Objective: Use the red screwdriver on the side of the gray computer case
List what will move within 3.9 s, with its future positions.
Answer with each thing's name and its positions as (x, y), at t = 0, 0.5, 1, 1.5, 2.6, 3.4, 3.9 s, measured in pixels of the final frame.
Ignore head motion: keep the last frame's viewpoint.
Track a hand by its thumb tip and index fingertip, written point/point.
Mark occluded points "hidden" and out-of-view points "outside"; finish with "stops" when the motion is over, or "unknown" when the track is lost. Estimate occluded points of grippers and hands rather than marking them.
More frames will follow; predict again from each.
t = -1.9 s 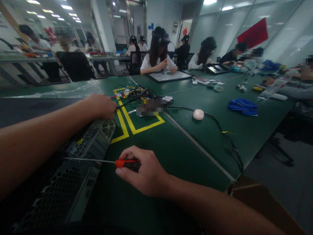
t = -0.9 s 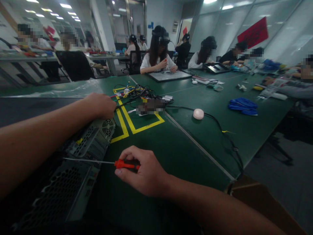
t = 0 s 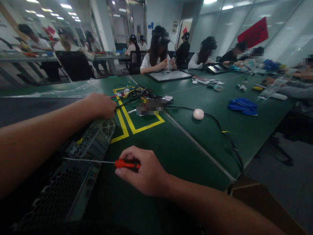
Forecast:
right hand: (113, 174)/(118, 164) (113, 174)/(118, 165) (113, 174)/(118, 165) (115, 165)/(116, 168) (114, 170)/(117, 163) (116, 169)/(120, 157) (118, 168)/(122, 161)

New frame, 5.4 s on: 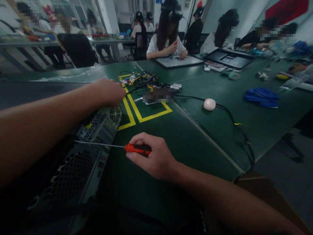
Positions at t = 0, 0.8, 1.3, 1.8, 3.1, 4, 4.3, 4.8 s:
left hand: (117, 99)/(119, 97) (116, 100)/(121, 100) (116, 100)/(120, 101) (116, 102)/(119, 102) (116, 103)/(119, 104) stops

